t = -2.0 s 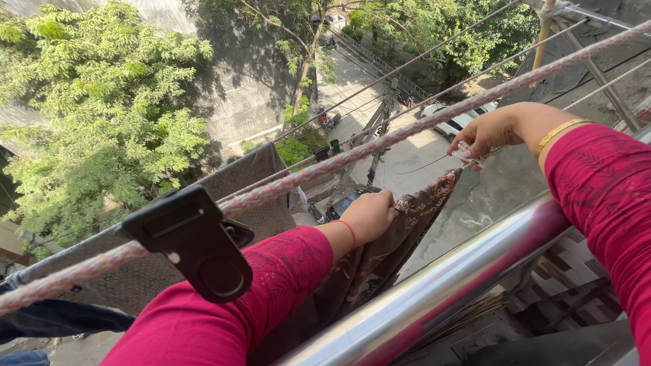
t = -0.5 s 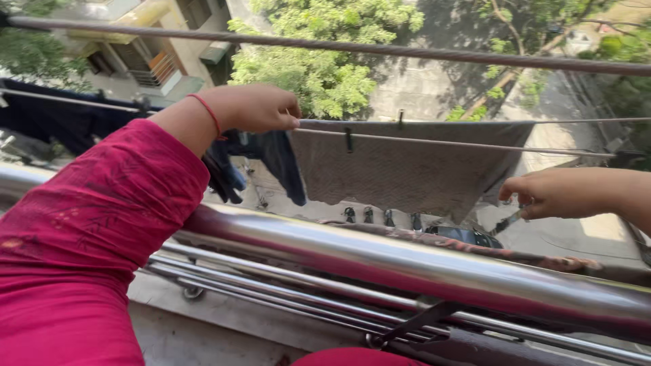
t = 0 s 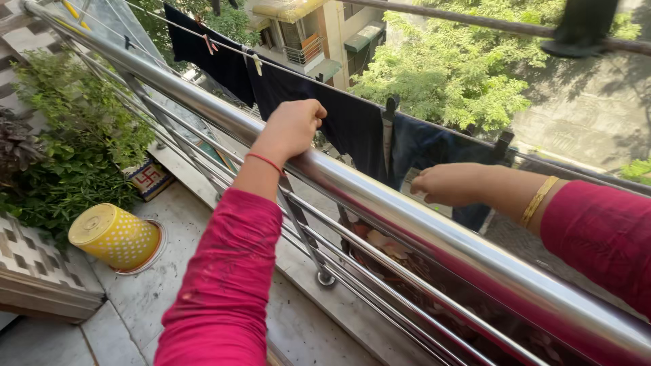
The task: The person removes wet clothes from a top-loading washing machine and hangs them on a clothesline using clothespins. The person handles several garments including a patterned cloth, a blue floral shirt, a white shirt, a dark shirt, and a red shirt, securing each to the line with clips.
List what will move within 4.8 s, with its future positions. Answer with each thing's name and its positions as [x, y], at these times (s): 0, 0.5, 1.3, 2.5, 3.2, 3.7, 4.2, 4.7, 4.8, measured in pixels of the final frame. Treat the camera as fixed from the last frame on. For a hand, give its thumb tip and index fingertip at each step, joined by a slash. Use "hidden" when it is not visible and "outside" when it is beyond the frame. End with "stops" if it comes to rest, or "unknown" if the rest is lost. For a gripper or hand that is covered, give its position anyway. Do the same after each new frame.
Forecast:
brown floral cloth: [427, 285] [427, 285] [427, 285] [427, 285] [478, 289] [436, 238] [512, 187] [568, 197] [567, 187]
teal clothespin: hidden hidden [321, 153] [326, 143] hidden hidden hidden hidden [589, 34]
black clothespin: hidden hidden [301, 146] [313, 135] hidden hidden hidden hidden hidden
left hand: [315, 117]/[322, 113] [308, 105]/[318, 103] [313, 68]/[307, 71] [314, 75]/[309, 73] [314, 76]/[316, 68] [338, 139]/[370, 128] [449, 50]/[454, 35] [432, 120]/[458, 115] [446, 110]/[467, 109]
right hand: [425, 203]/[413, 193] [379, 181]/[360, 167] [319, 136]/[318, 154] [317, 124]/[319, 126] [391, 199]/[389, 198] [357, 103]/[352, 99] [513, 129]/[530, 121] [537, 23]/[548, 7] [569, 7]/outside

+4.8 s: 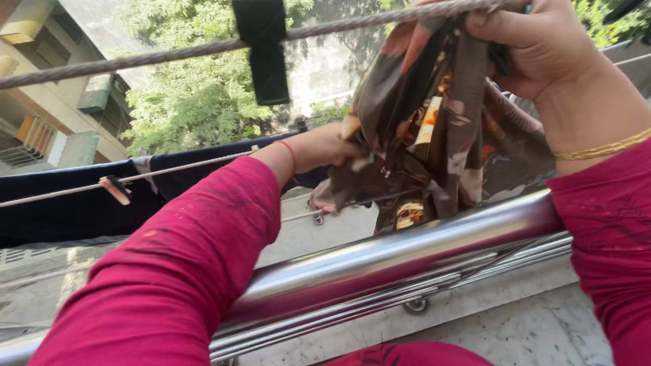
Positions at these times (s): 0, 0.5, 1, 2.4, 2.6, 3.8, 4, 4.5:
brown floral cloth: [437, 137] [445, 119] [461, 130] [332, 212] [315, 218] [264, 254] [269, 248] [289, 248]
black clothespin: hidden hidden hidden hidden hidden [287, 221] [291, 220] [303, 219]
left hand: [361, 153]/[372, 141] [407, 137]/[387, 44] [342, 32]/[346, 44] [220, 223]/[240, 215] [194, 228]/[215, 219] [166, 201]/[171, 212] [198, 210]/[185, 204] [147, 275]/[155, 259]
right hand: [469, 43]/[453, 28] [444, 70]/[425, 55] [544, 139]/[528, 77] [312, 214]/[288, 194] [307, 217]/[287, 196] [304, 243]/[302, 229] [299, 237]/[303, 222] [282, 214]/[294, 211]

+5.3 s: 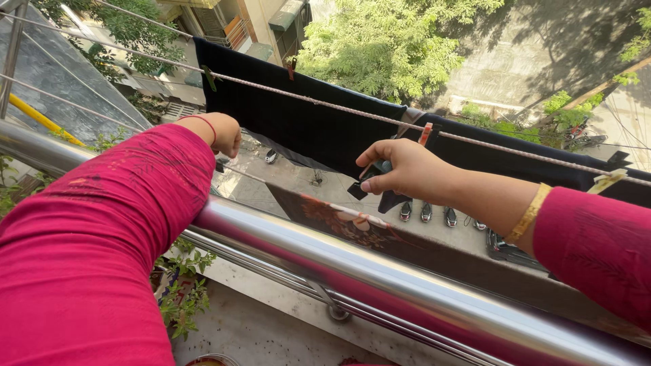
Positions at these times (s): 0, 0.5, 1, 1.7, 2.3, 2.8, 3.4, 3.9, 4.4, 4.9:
brown floral cloth: [427, 254] [436, 249] [452, 235] outside stops
teal clothespin: [381, 167] hidden hidden hidden outside hidden hidden hidden hidden hidden
black clothespin: [360, 188] [344, 189] [368, 176] hidden hidden hidden hidden hidden hidden hidden
left hand: [233, 155]/[241, 144] [304, 178]/[299, 177] [323, 172]/[328, 165] outside outside outside unknown
right hand: [362, 186]/[360, 166] [346, 189]/[347, 173] [364, 196]/[362, 170] outside outside unknown

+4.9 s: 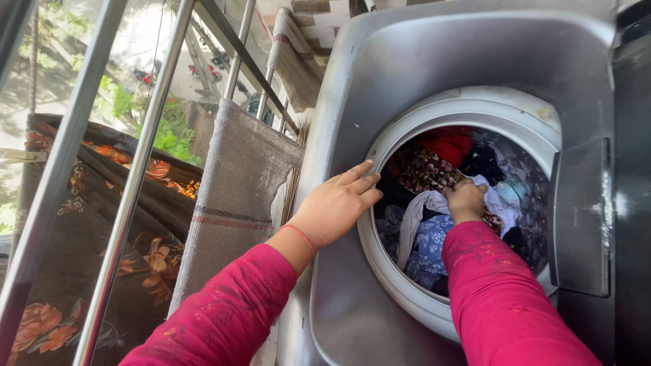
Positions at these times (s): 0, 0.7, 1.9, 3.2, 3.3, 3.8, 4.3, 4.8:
blue floral shirt: [432, 244] [454, 247] [570, 304] outside outside outside outside outside
left hand: [360, 203]/[375, 191] [362, 222]/[368, 195] [391, 29]/[428, 17] unknown
right hand: [438, 209]/[453, 201] [499, 169]/[485, 149] unknown

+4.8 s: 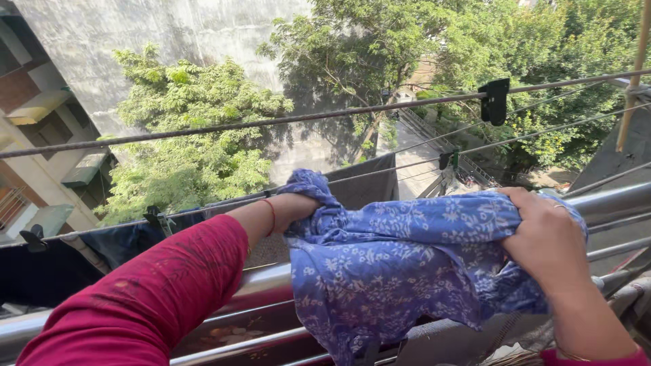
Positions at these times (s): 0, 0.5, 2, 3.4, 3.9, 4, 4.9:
blue floral shirt: [407, 259] [357, 199] outside outside outside outside outside
left hand: [335, 208]/[338, 222] [316, 157]/[323, 162] outside outside outside outside outside
right hand: [496, 221]/[498, 187] [340, 144]/[333, 144] outside outside outside outside outside

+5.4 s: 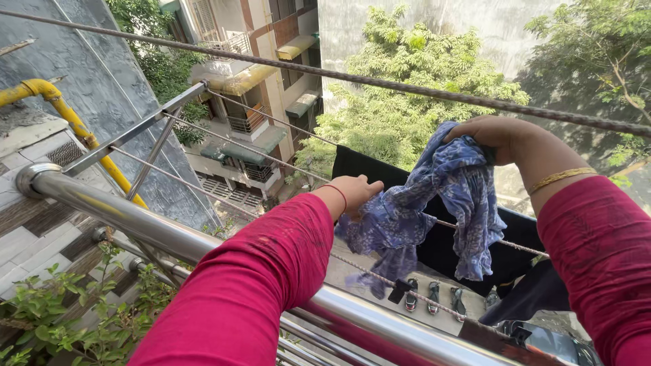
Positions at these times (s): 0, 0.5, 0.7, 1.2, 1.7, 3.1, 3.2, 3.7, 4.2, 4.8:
blue floral shirt: [427, 203] [419, 212] [419, 216] [409, 189] [401, 171] [338, 181] [337, 146] [346, 201] [340, 215] [332, 203]
left hand: [359, 213]/[376, 191] [325, 140]/[307, 118] [415, 189]/[414, 126] [381, 131]/[384, 121] [306, 120]/[299, 102] [195, 67]/[219, 61] [205, 27]/[207, 12] [298, 76]/[297, 79] [294, 160]/[292, 140] [275, 110]/[267, 118]
right hand: [449, 138]/[445, 147] [439, 136]/[436, 145] [415, 142]/[412, 149] [438, 184]/[432, 170] [534, 158]/[521, 123] [449, 101]/[446, 103] [459, 52]/[461, 46] [401, 187]/[402, 184] [406, 201]/[405, 189] [419, 189]/[411, 183]

